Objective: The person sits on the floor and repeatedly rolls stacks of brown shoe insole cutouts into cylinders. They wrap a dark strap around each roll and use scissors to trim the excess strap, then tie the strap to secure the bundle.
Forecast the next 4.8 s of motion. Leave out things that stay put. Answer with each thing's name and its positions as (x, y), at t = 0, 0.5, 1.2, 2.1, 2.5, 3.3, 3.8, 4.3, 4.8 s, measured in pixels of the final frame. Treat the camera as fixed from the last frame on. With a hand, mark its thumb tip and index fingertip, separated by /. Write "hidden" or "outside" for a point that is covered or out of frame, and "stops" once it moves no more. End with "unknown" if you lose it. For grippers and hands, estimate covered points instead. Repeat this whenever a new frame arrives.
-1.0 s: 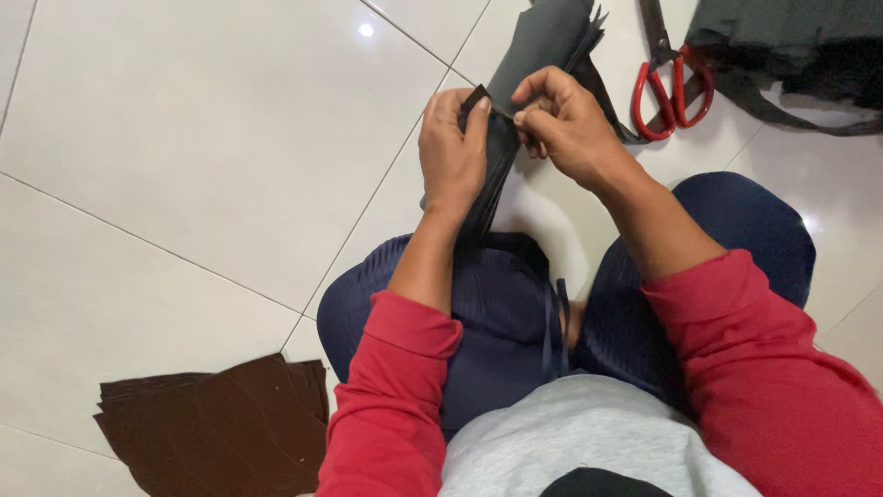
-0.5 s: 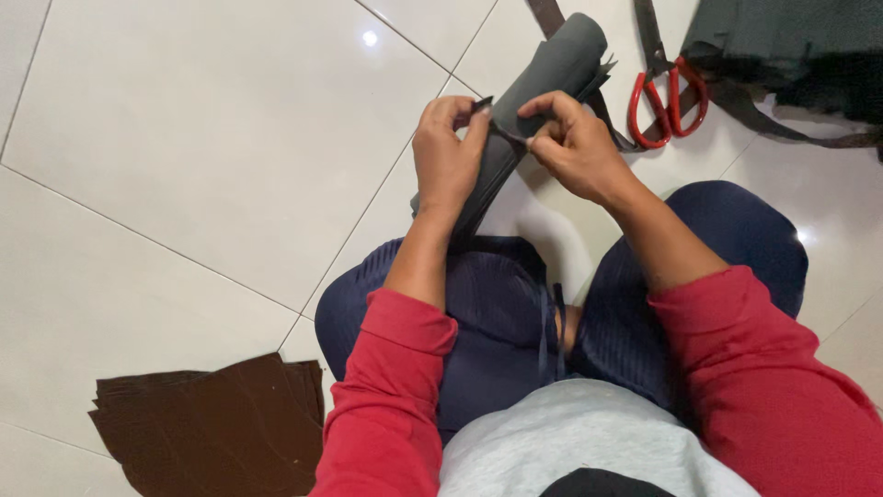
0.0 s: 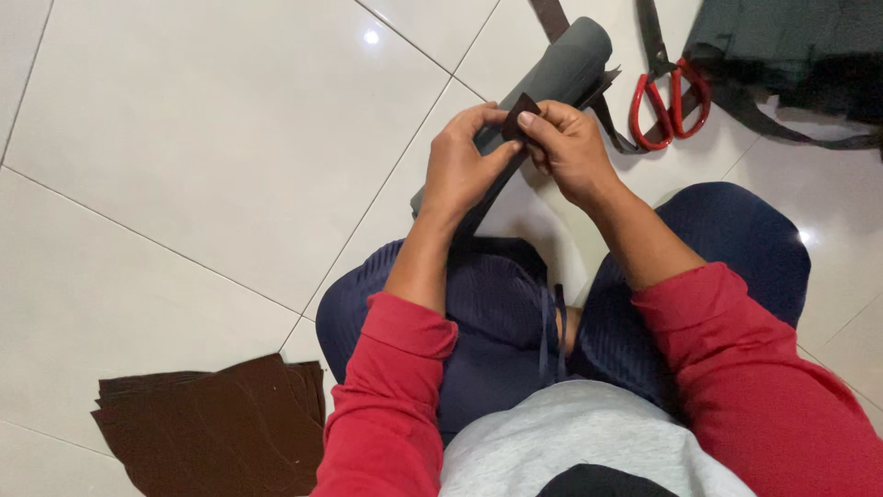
rolled bundle of grey-backed insole cutouts: (510, 130) (506, 131) (509, 119) (518, 119) (517, 117) (508, 100) hidden hidden hidden
short dark tying strap: (516, 124) (517, 134) (509, 118) (518, 137) (519, 134) (502, 110) hidden hidden hidden
flat stack of brown insole cutouts: (218, 429) (218, 429) (218, 429) (218, 429) (218, 429) (218, 429) (218, 429) (218, 429) (228, 405)
left hand: (511, 141)/(500, 112) (502, 130)/(499, 111) (502, 127)/(499, 121) (522, 154)/(507, 139) (512, 145)/(507, 145) (521, 143)/(481, 119) (511, 128)/(478, 92) (396, 125)/(355, 105) (245, 439)/(265, 481)
right hand: (527, 116)/(519, 130) (544, 154)/(546, 141) (513, 112)/(522, 111) (532, 138)/(526, 139) (540, 133)/(523, 128) (489, 226)/(526, 129) (783, 11)/outside (690, 71)/(740, 0) (482, 178)/(475, 131)

